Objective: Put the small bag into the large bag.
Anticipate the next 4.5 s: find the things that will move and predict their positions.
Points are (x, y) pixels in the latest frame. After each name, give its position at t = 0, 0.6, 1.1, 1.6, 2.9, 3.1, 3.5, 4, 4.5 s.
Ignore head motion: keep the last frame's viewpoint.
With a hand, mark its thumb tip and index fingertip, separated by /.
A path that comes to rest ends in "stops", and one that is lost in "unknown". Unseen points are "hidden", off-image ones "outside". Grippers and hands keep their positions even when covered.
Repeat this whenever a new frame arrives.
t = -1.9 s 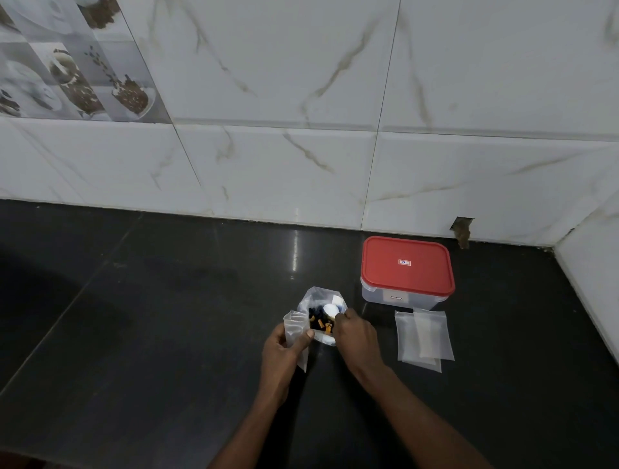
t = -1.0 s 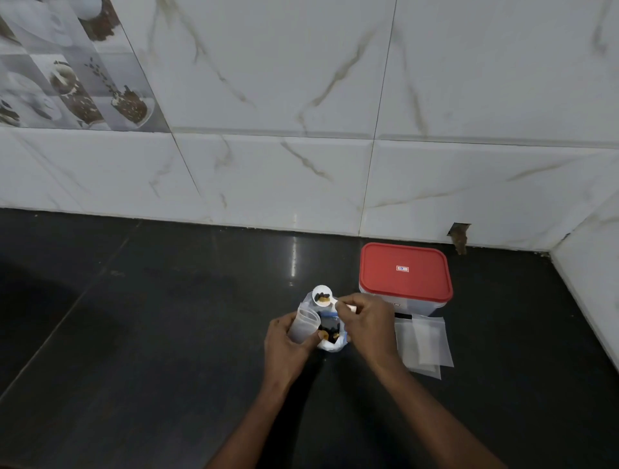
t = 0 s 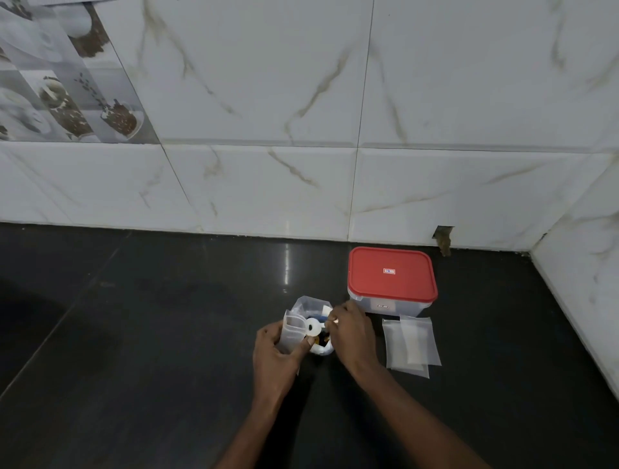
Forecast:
small clear zip bag: (293, 333) (290, 340) (288, 343) (290, 341) (353, 335) (355, 340) (364, 356) (367, 364) (362, 361)
left hand: (312, 339)/(294, 326) (310, 346)/(293, 332) (310, 348)/(292, 333) (310, 347)/(291, 332) (339, 343)/(337, 334) (341, 351)/(337, 342) (341, 328)/(344, 328) (344, 335)/(342, 341) (338, 332)/(338, 343)
right hand: (331, 316)/(332, 314) (330, 332)/(332, 326) (332, 351)/(328, 337) (328, 308)/(333, 312) (359, 318)/(354, 315) (360, 319)/(357, 322) (353, 324)/(351, 321) (351, 327)/(352, 328) (351, 328)/(350, 328)

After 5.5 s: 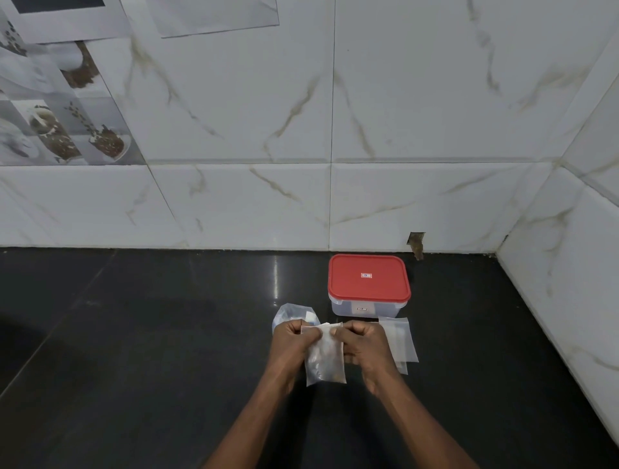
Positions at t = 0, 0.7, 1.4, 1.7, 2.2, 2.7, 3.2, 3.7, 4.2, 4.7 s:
small clear zip bag: (325, 355) (333, 376) (346, 327) (339, 324) (348, 314) (328, 316) stops
small clear zip bag: (399, 339) (399, 339) (399, 339) (399, 339) (399, 339) (396, 339) (350, 327) (320, 339) (317, 340) (292, 331)
left hand: (315, 334)/(318, 334) (327, 344)/(327, 345) (282, 330)/(282, 321) (281, 335)/(279, 324) (294, 339)/(296, 328) (296, 344)/(297, 334) (329, 320)/(337, 336) (306, 336)/(309, 336) (308, 333)/(309, 332) (314, 345)/(297, 314)
right hand: (333, 331)/(331, 330) (339, 341)/(334, 343) (356, 335)/(357, 336) (359, 348)/(355, 334) (329, 357)/(339, 334) (397, 344)/(410, 332) (357, 325)/(356, 319) (322, 336)/(321, 324) (328, 317)/(324, 319) (306, 320)/(301, 324)

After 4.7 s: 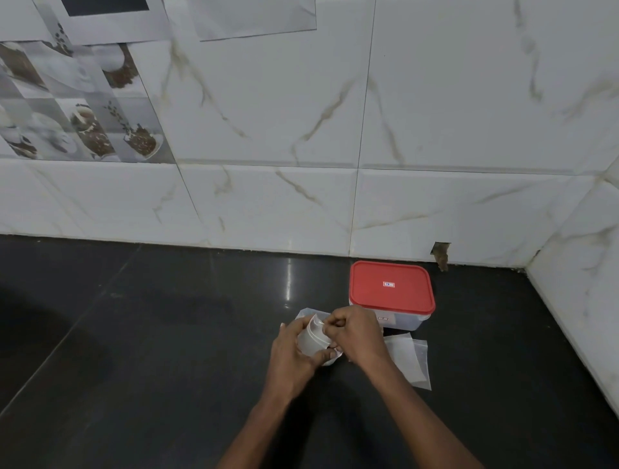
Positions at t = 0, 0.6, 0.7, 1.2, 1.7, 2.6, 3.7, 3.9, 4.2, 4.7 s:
white plastic measuring scoop: (327, 334) (327, 334) (327, 334) (321, 334) (325, 324) (320, 332) (314, 322) (307, 332) (307, 328) (324, 333)
small clear zip bag: (315, 338) (310, 342) (297, 345) (282, 360) (293, 360) (303, 362) (300, 352) (301, 353) (300, 355) (296, 359)
left hand: (335, 353)/(320, 320) (325, 351)/(313, 328) (313, 349)/(301, 325) (296, 355)/(283, 338) (305, 354)/(298, 338) (311, 357)/(309, 342) (319, 354)/(302, 332) (320, 353)/(304, 333) (317, 355)/(301, 334) (309, 356)/(300, 342)
right hand: (328, 328)/(322, 331) (325, 328)/(323, 326) (339, 320)/(338, 320) (340, 334)/(344, 334) (333, 364)/(333, 347) (324, 355)/(325, 349) (332, 331)/(330, 330) (324, 356)/(321, 351) (324, 354)/(323, 345) (337, 342)/(336, 340)

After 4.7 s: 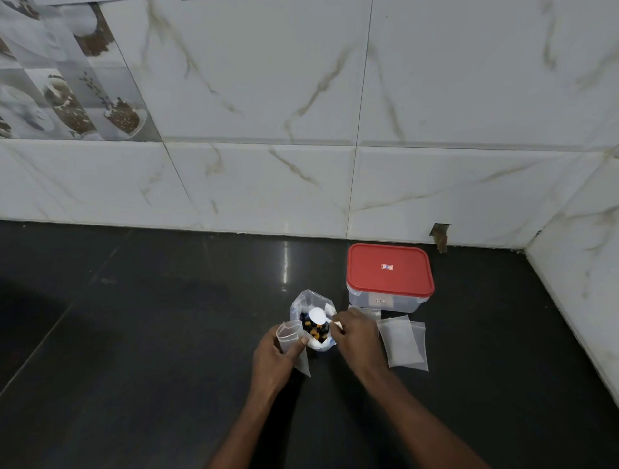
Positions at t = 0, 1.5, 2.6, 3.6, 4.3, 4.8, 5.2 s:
white plastic measuring scoop: (321, 317) (304, 319) (317, 313) (302, 321) (318, 317) (321, 318) (324, 319)
small clear zip bag: (293, 343) (300, 343) (298, 346) (298, 344) (296, 341) (317, 331) (342, 348)
left hand: (306, 340)/(297, 326) (315, 342)/(302, 326) (311, 347)/(305, 330) (315, 343)/(298, 324) (312, 344)/(298, 327) (336, 341)/(317, 310) (335, 336)/(338, 336)
right hand: (334, 326)/(334, 324) (325, 337)/(322, 333) (335, 321)/(331, 321) (320, 347)/(317, 340) (327, 322)/(329, 322) (330, 325)/(329, 324) (348, 332)/(345, 332)

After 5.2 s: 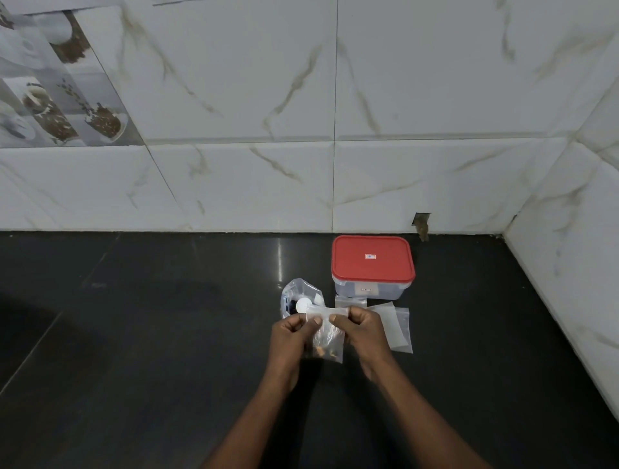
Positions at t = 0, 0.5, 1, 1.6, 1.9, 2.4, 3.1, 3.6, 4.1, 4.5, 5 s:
small clear zip bag: (327, 335) (351, 351) (355, 363) (342, 358) (345, 359) (344, 357) (347, 364) (342, 363) (336, 362) (340, 350) (354, 327)
left hand: (320, 324)/(323, 324) (329, 330)/(328, 334) (331, 341)/(333, 344) (324, 343)/(327, 346) (329, 341)/(330, 343) (330, 339)/(335, 342) (334, 344)/(340, 344) (337, 344)/(337, 345) (335, 346)/(336, 347) (330, 338)/(328, 341) (319, 320)/(318, 317)
right hand: (332, 319)/(329, 319) (341, 326)/(339, 327) (336, 333)/(337, 332) (329, 333)/(331, 335) (336, 335)/(335, 335) (341, 338)/(339, 336) (343, 340)/(340, 339) (339, 338)/(335, 343) (340, 342)/(337, 343) (342, 332)/(338, 333) (359, 336)/(356, 335)

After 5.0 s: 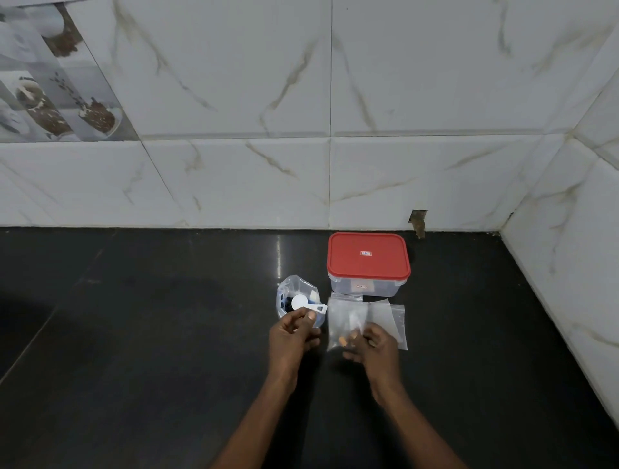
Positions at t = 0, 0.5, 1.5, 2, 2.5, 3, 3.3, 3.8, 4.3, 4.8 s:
small clear zip bag: (346, 323) (339, 310) stops
small clear zip bag: (384, 318) (384, 318) (362, 319) (340, 329) (348, 306) (312, 309) (261, 306) (270, 320) (274, 322) (278, 321)
left hand: (314, 316)/(313, 314) (289, 340)/(288, 329) (339, 316)/(344, 325) (327, 317)/(326, 306) (341, 307)/(340, 300) (330, 318)/(321, 291) (278, 306)/(271, 291) (276, 316)/(278, 308) (279, 316)/(285, 311) (292, 319)/(284, 307)
right hand: (354, 333)/(351, 332) (348, 311)/(357, 300) (369, 315)/(370, 310) (341, 317)/(341, 306) (364, 301)/(353, 295) (325, 293)/(322, 288) (329, 296)/(333, 297) (318, 305)/(320, 299) (303, 311)/(303, 318) (324, 299)/(319, 306)

